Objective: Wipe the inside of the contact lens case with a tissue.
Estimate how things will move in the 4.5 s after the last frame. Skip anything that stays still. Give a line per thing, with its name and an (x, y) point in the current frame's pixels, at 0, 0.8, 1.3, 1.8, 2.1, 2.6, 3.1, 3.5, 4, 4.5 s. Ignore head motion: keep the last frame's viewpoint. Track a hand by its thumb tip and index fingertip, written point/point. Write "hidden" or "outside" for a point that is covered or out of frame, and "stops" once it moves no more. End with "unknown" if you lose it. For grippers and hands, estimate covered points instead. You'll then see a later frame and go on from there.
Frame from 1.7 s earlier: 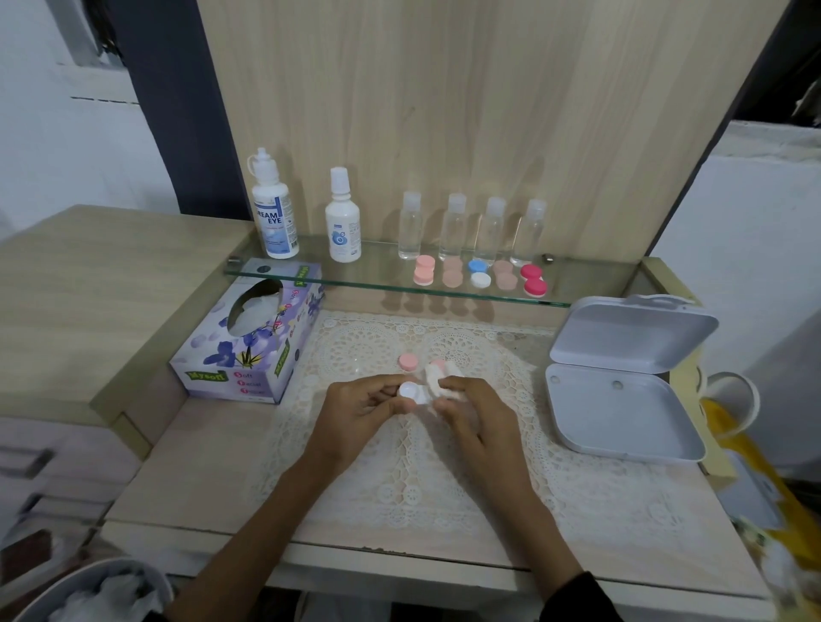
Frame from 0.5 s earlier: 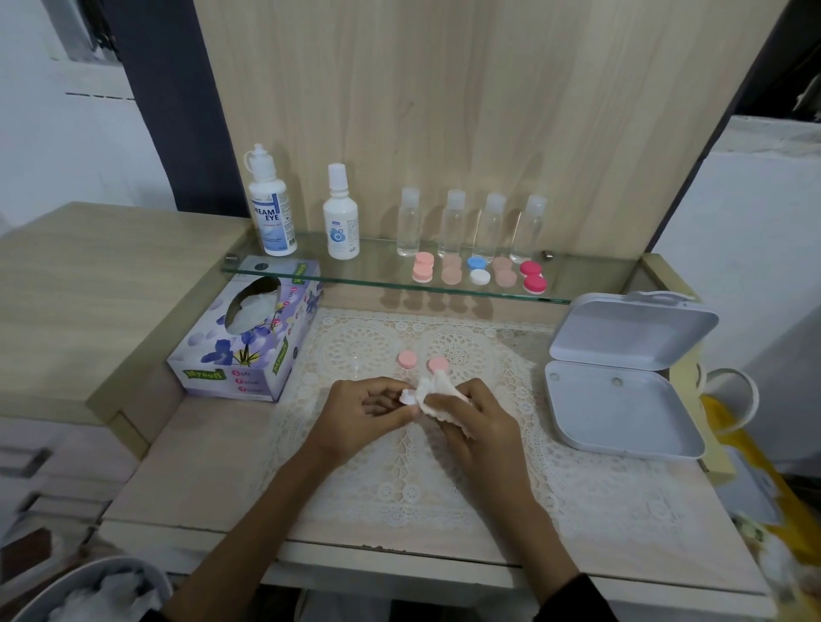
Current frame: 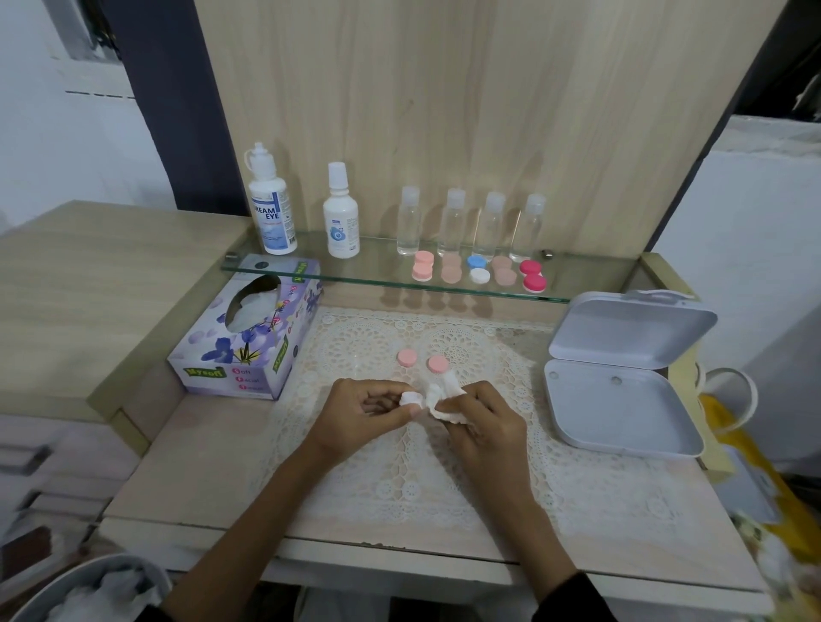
white tissue: (445, 395) (461, 376) (452, 379) (440, 383) (409, 385) (230, 429) (1, 564) outside outside outside
white contact lens case base: (419, 400) (432, 412) stops
left hand: (420, 410)/(421, 388) (425, 417)/(424, 394) (426, 418)/(423, 392) (414, 403)/(418, 386) (371, 398)/(380, 379) (164, 447)/(183, 424) outside outside outside outside
right hand: (443, 403)/(444, 407) (463, 395)/(460, 365) (451, 398)/(466, 373) (445, 397)/(452, 377) (418, 397)/(421, 376) (245, 436)/(250, 410) (29, 565)/(55, 528) outside outside/(0, 605) outside

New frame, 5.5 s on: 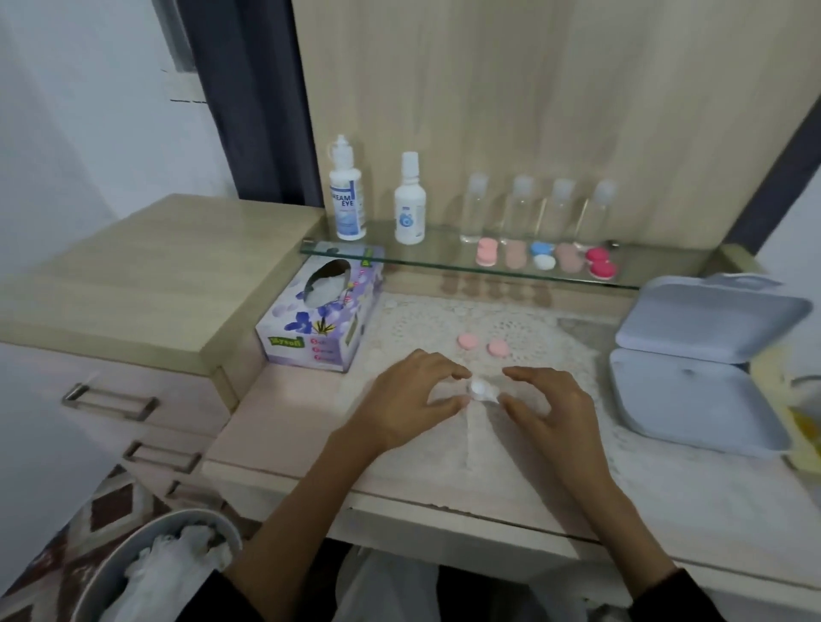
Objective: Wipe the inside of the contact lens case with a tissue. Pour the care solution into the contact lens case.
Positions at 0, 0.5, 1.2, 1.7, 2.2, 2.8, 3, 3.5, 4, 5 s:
small white solution bottle: (409, 212) (409, 212) (409, 212) (409, 212) (409, 212) (409, 212) (409, 212) (407, 224) (431, 358) (435, 361)
white bottle cap: (409, 164) (409, 164) (409, 164) (409, 164) (409, 164) (409, 164) (409, 164) (405, 175) (434, 319) (439, 319)
left hand: (466, 396)/(468, 376) (490, 397)/(486, 385) (490, 397)/(488, 381) (491, 400)/(490, 377) (479, 389)/(479, 369) (404, 267)/(406, 234) (413, 232)/(374, 196) (420, 227)/(399, 210) (449, 380)/(430, 344) (455, 375)/(439, 338)
right hand: (506, 393)/(502, 373) (503, 397)/(504, 381) (504, 398)/(505, 382) (502, 396)/(509, 374) (501, 410)/(530, 361) (507, 415)/(526, 371) (511, 417)/(527, 374) (517, 412)/(526, 370) (519, 408)/(526, 367) (431, 321)/(422, 313)

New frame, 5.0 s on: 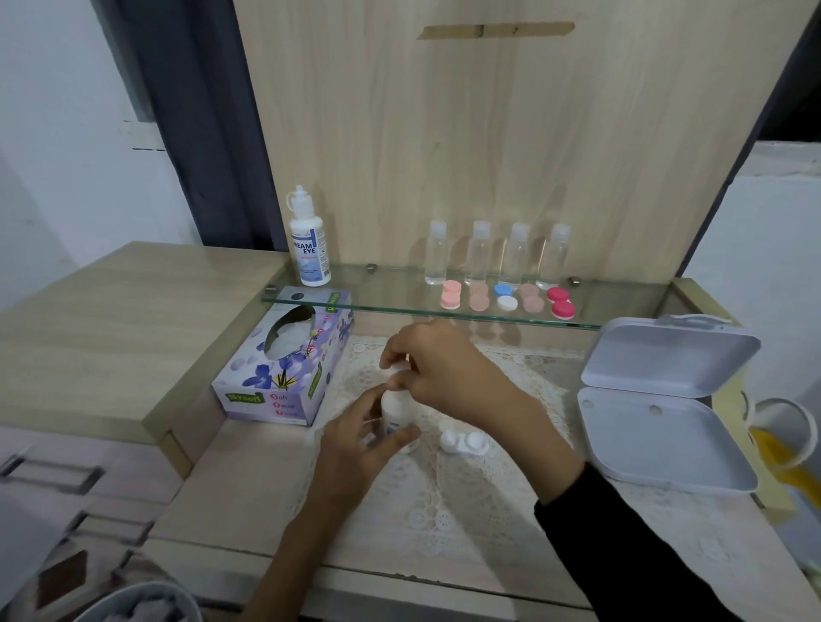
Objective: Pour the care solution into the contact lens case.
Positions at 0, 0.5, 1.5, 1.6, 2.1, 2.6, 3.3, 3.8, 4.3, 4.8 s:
small white solution bottle: (399, 413) (400, 416) (400, 412) (399, 413) (383, 417) (399, 420) (401, 420) (402, 418) (401, 416) (423, 409)
white bottle cap: (399, 372) (406, 343) (417, 387) stops
left hand: (419, 428)/(403, 388) (419, 428)/(401, 385) (421, 434)/(399, 391) (417, 435)/(397, 391) (400, 446)/(397, 390) (405, 439)/(416, 386) (392, 458)/(410, 400) (392, 453)/(411, 399) (394, 450)/(413, 397) (418, 437)/(436, 387)
right hand: (393, 372)/(383, 364) (427, 343)/(393, 357) (466, 465)/(469, 422) (465, 460)/(467, 426) (471, 454)/(467, 429) stops

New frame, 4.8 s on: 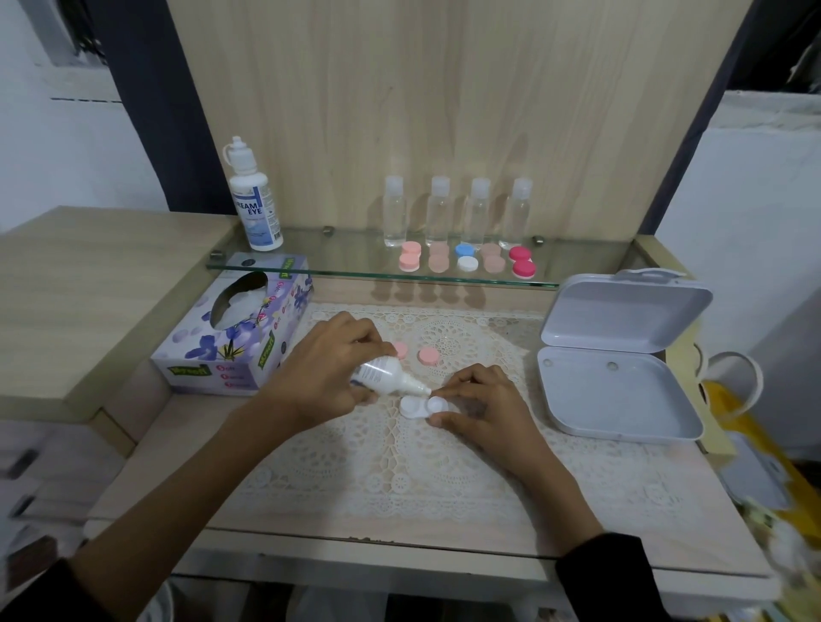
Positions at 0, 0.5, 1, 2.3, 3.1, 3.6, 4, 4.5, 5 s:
pink lens case cap: (399, 349) (399, 349) (399, 349) (399, 349) (404, 370) (407, 384) (410, 403) stops
small white solution bottle: (381, 375) (393, 381) (393, 381) (327, 348) stops
left hand: (376, 403)/(393, 352) (378, 407)/(402, 361) (381, 407)/(403, 364) (354, 360)/(319, 331) (395, 354)/(411, 332) (413, 387)/(421, 368) (422, 409)/(426, 387) (413, 407)/(431, 395) (416, 414)/(421, 390)

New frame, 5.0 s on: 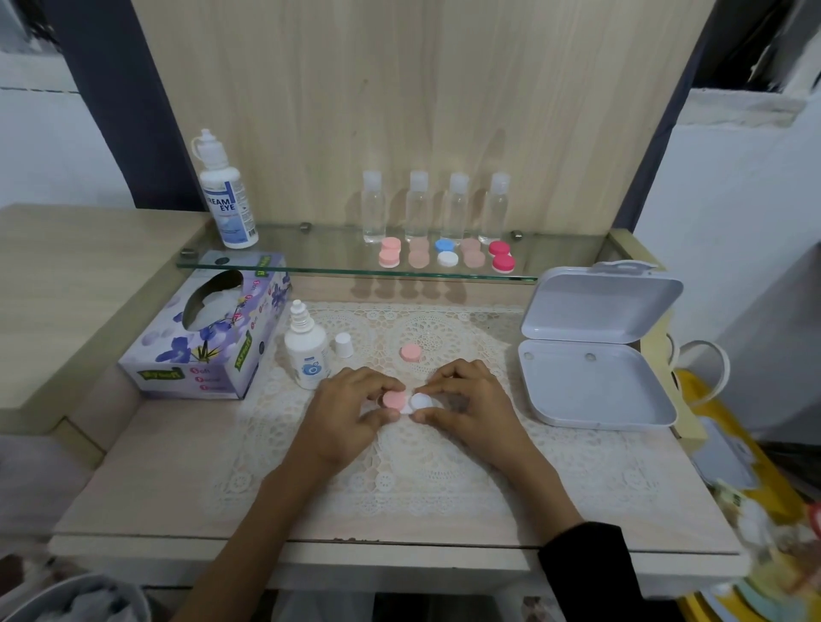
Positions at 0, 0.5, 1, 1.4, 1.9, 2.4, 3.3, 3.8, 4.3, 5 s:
pink lens case cap: (410, 351) (410, 351) (410, 351) (410, 351) (410, 351) (412, 351) (419, 398) stops
right hand: (411, 412)/(411, 388) (412, 410)/(411, 388) (411, 411)/(410, 387) (411, 410)/(410, 388) (412, 403)/(414, 380) (403, 354)/(410, 336) (400, 415)/(421, 390) (399, 415)/(422, 386) (409, 403)/(410, 382) (405, 409)/(420, 393)

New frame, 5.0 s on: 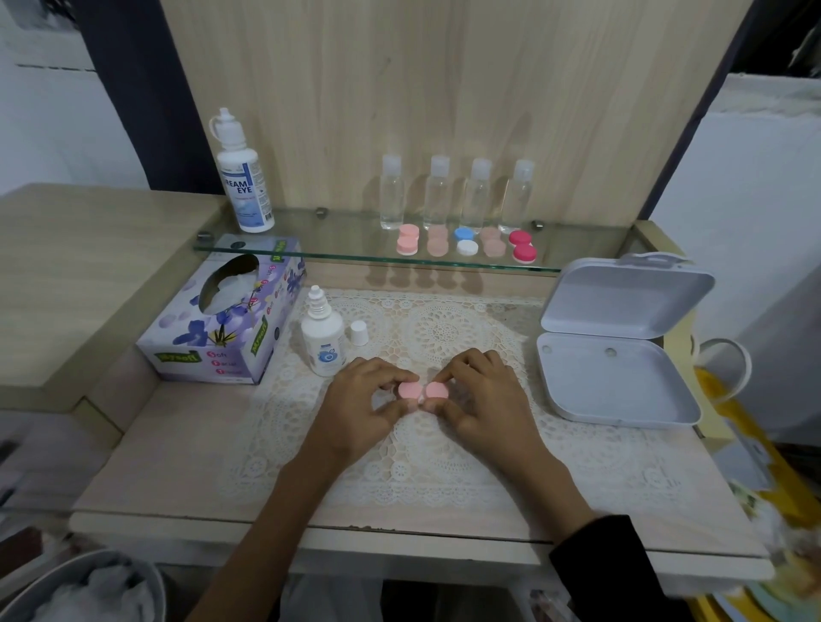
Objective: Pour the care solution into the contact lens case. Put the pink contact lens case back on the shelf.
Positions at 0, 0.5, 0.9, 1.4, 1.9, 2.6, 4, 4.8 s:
white contact lens case base: (423, 395) (423, 392) (427, 383) (410, 290) (370, 237) stops
pink lens case cap: (409, 390) (411, 383) (417, 373) (401, 279) (368, 228) (372, 227) stops
pink lens case cap: (436, 390) (436, 389) (438, 384) (415, 294) (368, 238) stops
pink contact lens case: (407, 239) (407, 239) (407, 239) (407, 239) hidden hidden (431, 367) (424, 388)
left hand: (422, 402)/(418, 376) (408, 403)/(398, 366) (402, 406)/(389, 371) (401, 405)/(390, 363) (402, 403)/(393, 363) (403, 402)/(393, 365) (403, 405)/(392, 367) (419, 398)/(421, 361)
right hand: (420, 399)/(436, 384) (428, 396)/(429, 383) (426, 392)/(435, 379) (401, 296)/(422, 292) (357, 242)/(383, 239) (351, 242)/(388, 230) (440, 369)/(436, 354) (434, 392)/(424, 373)

